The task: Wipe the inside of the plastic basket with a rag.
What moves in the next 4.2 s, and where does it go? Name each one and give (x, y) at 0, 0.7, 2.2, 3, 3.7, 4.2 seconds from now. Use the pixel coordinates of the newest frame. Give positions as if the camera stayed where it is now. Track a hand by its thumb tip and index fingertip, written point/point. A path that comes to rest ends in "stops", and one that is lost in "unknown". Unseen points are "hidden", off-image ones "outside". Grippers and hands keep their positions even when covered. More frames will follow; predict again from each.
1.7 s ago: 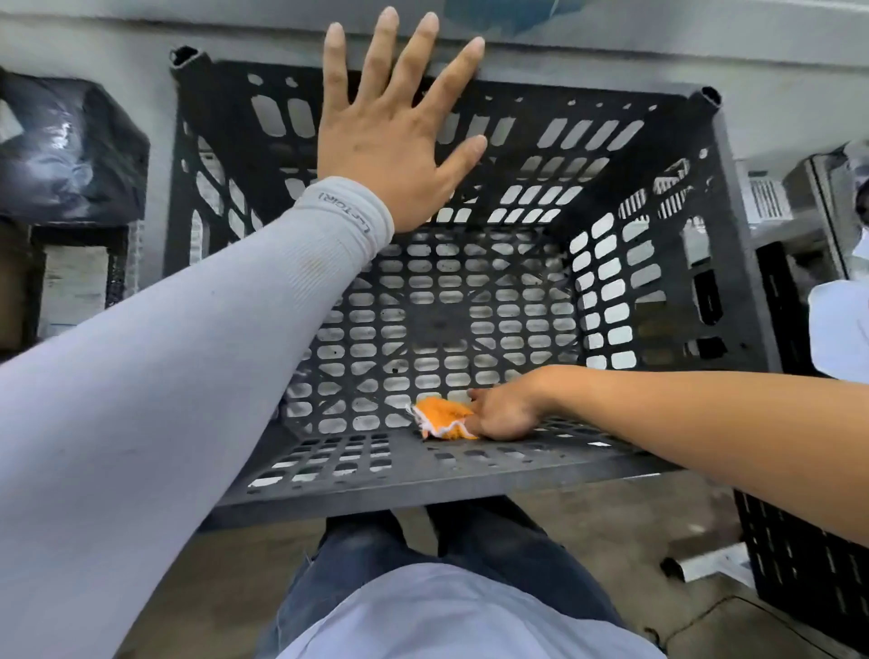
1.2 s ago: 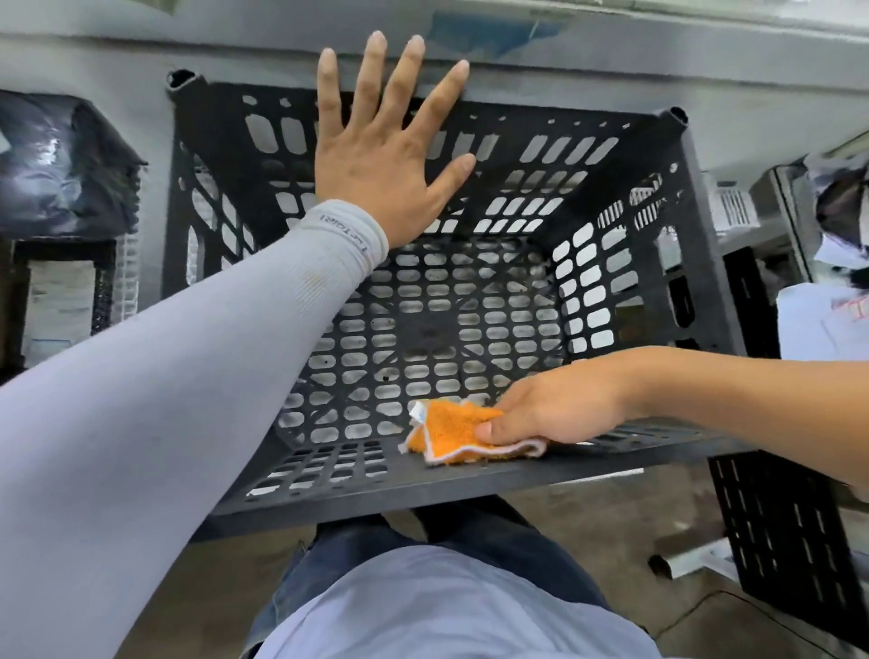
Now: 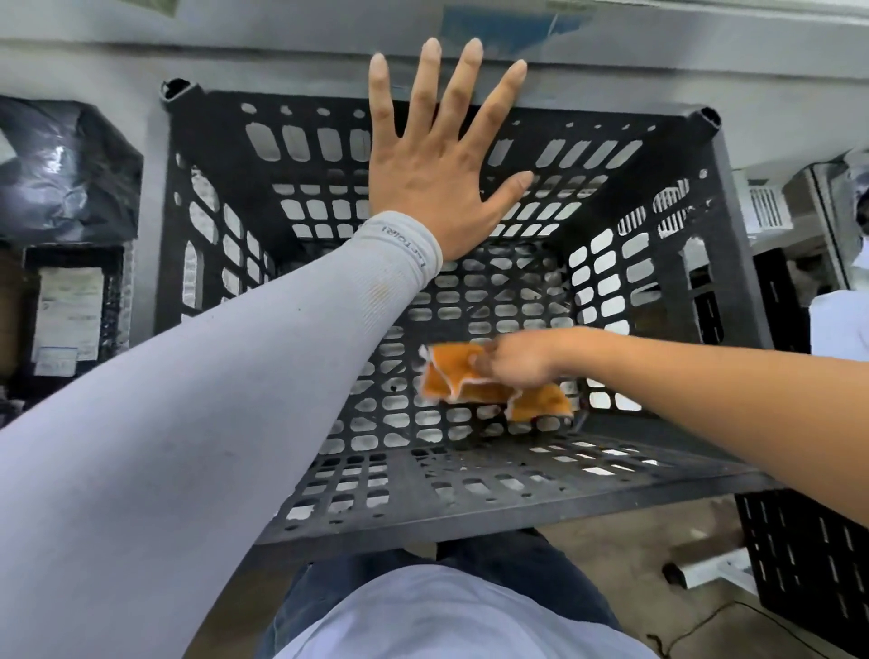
orange rag: (482, 380) (440, 328) (444, 323) (509, 287) (421, 310) (438, 304)
black plastic basket: (441, 323) (447, 321) (432, 307) (444, 307) (453, 313) (455, 316)
left hand: (531, 167)/(512, 57) (530, 167)/(509, 64) (503, 159)/(500, 74) (505, 155)/(498, 71) stops
right hand: (469, 357)/(489, 375) (386, 379)/(369, 337) (351, 331)/(359, 316) (484, 304)/(506, 259) (359, 372)/(343, 342) (430, 336)/(425, 287)

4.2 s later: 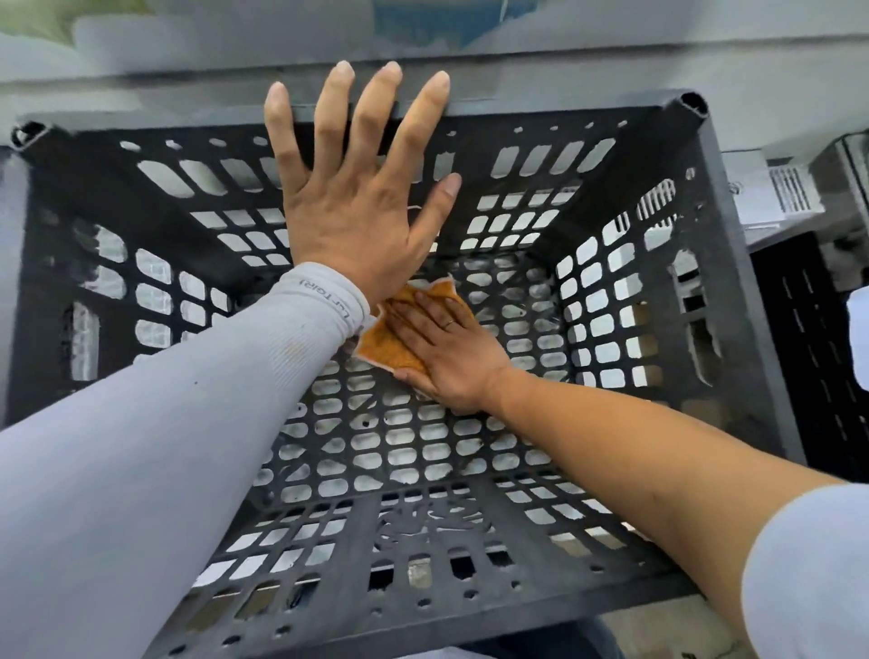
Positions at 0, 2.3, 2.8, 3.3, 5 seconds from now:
orange rag: (407, 330) (522, 210) (558, 176) (612, 126) (617, 346)
black plastic basket: (401, 360) (374, 359) (382, 354) (366, 368) (366, 370)
right hand: (399, 367)/(394, 312) (563, 176)/(550, 219) unknown

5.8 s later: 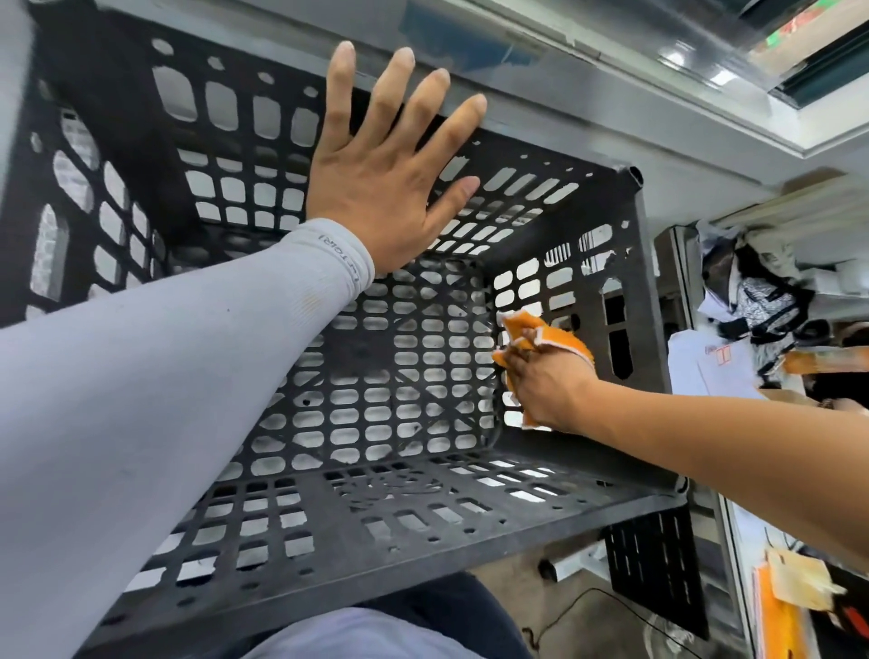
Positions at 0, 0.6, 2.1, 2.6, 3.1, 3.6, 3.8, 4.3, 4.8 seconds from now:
orange rag: (540, 345) (516, 295) (525, 304) (539, 369) (537, 340) (526, 286) (526, 302) (560, 328) (588, 282)
right hand: (516, 402)/(505, 361) (487, 336)/(473, 293) (514, 341)/(493, 316) (537, 415)/(522, 404) (531, 367)/(526, 331) (515, 324)/(498, 308) (526, 349)/(518, 344) (542, 365)/(533, 355) (592, 334)/(575, 307)

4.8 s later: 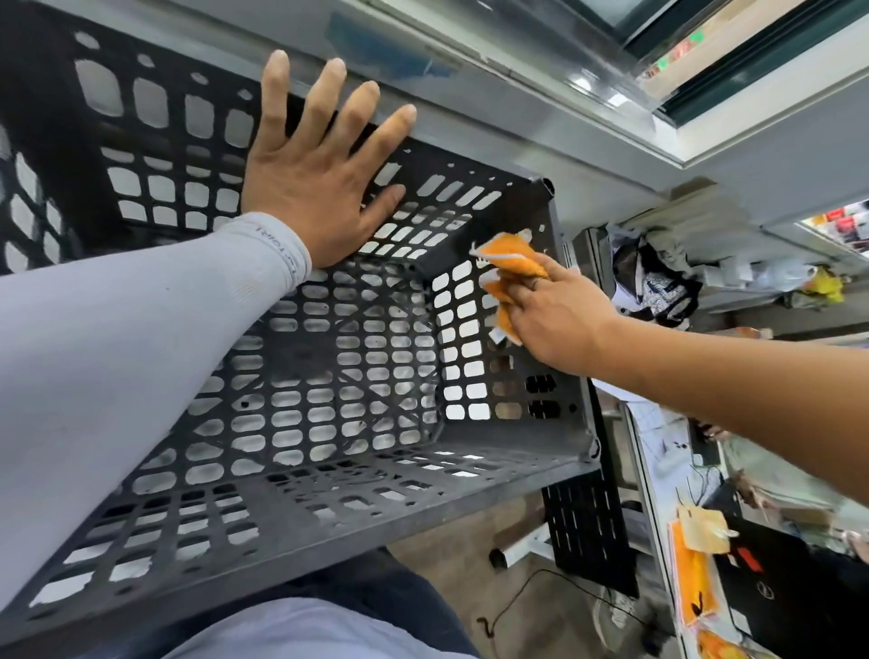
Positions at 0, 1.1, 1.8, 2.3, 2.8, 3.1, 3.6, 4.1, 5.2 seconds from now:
orange rag: (511, 274) (536, 269) (529, 255) (524, 247) (536, 314) (531, 260) (530, 261) (533, 295) (534, 298)
black plastic basket: (299, 342) (314, 335) (324, 331) (331, 333) (323, 339) (326, 332) (337, 331) (347, 333) (351, 332)
left hand: (399, 183)/(396, 94) (400, 186)/(400, 98) (397, 186)/(395, 101) (399, 186)/(400, 100) (397, 188)/(399, 96) (401, 191)/(403, 95) (408, 197)/(418, 91) (410, 197)/(413, 91) (425, 200)/(422, 95)
right hand: (516, 321)/(501, 298) (522, 277)/(549, 218) (521, 278)/(557, 210) (520, 272)/(556, 205) (534, 344)/(569, 276) (510, 297)/(561, 218) (517, 302)/(552, 221) (520, 329)/(558, 253) (533, 336)/(560, 261)

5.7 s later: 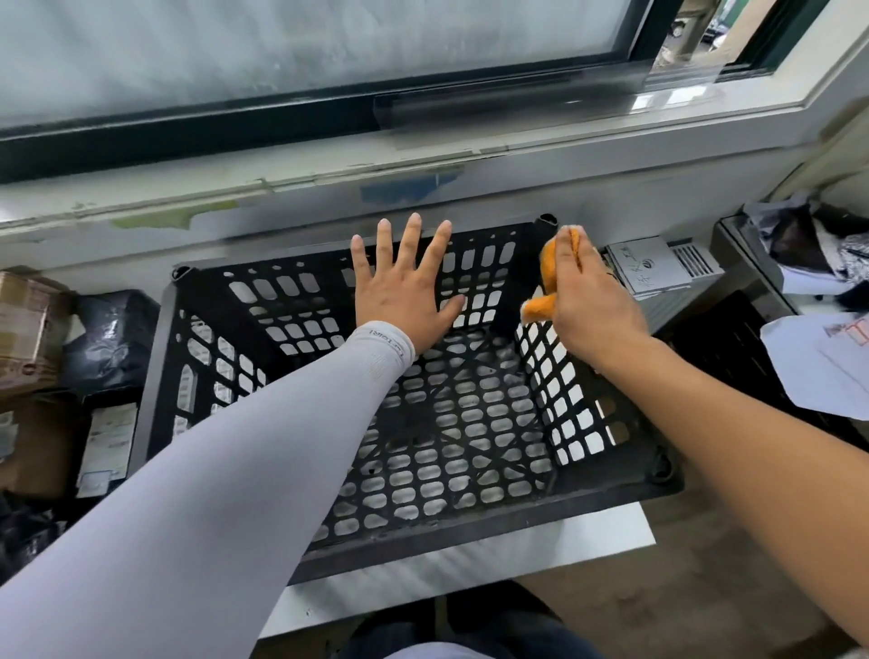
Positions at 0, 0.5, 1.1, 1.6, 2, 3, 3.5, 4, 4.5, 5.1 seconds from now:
orange rag: (553, 269) (500, 213) (418, 276) (322, 226) (357, 279) (413, 270) (314, 281) (396, 279) (474, 258) (366, 273)
black plastic basket: (405, 394) (402, 396) (401, 393) (381, 397) (379, 395) (382, 395) (370, 394) (387, 393) (390, 395) (376, 397)
left hand: (464, 289)/(442, 218) (403, 294)/(381, 225) (368, 287)/(341, 219) (296, 293)/(259, 227) (292, 294)/(256, 225) (295, 297)/(257, 226) (286, 298)/(231, 234) (300, 302)/(256, 228) (305, 307)/(266, 230) (308, 306)/(265, 228)
right hand: (538, 300)/(566, 225) (460, 215)/(434, 152) (407, 262)/(402, 203) (296, 270)/(264, 204) (337, 272)/(310, 204) (434, 244)/(410, 208) (271, 277)/(270, 229) (406, 277)/(378, 203) (506, 224)/(503, 208) (369, 271)/(387, 220)

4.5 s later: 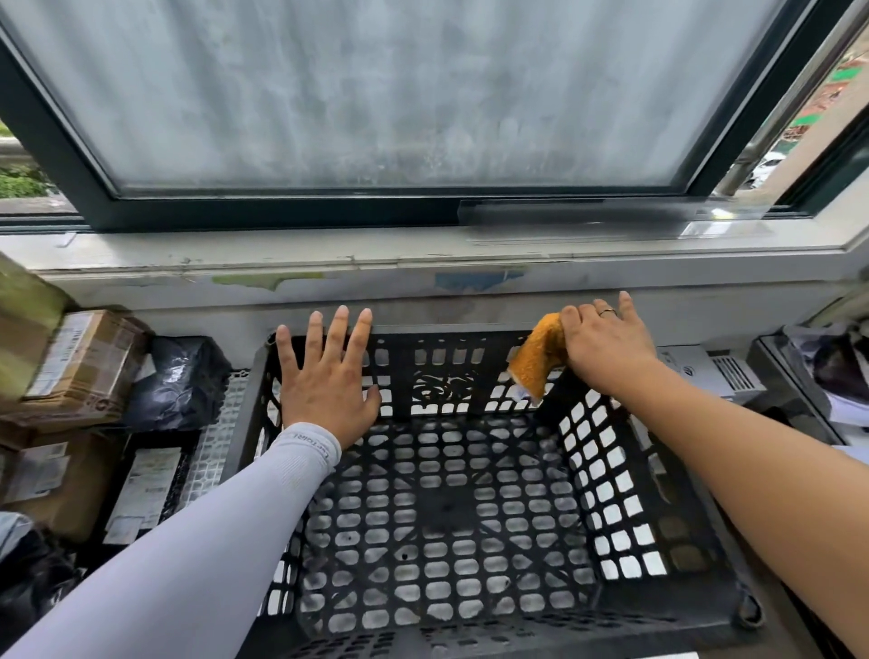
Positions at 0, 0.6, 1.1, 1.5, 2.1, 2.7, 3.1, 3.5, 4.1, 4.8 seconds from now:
orange rag: (539, 353) (438, 355) (387, 357) (509, 359) (488, 344) (520, 346) (557, 345) (447, 361) (438, 364) (483, 365)
left hand: (377, 380)/(360, 307) (381, 381)/(359, 306) (382, 377)/(360, 307) (378, 384)/(359, 309) (379, 381)/(360, 308) (377, 381)/(360, 309) (375, 379)/(365, 307) (361, 385)/(361, 308) (343, 392)/(347, 313) (350, 392)/(346, 315)
right hand: (576, 328)/(571, 311) (442, 354)/(463, 309) (388, 357)/(385, 298) (516, 349)/(536, 293) (459, 367)/(473, 302) (504, 353)/(510, 310) (541, 361)/(572, 339) (409, 382)/(434, 352) (493, 332)/(469, 353) (552, 350)/(519, 367)

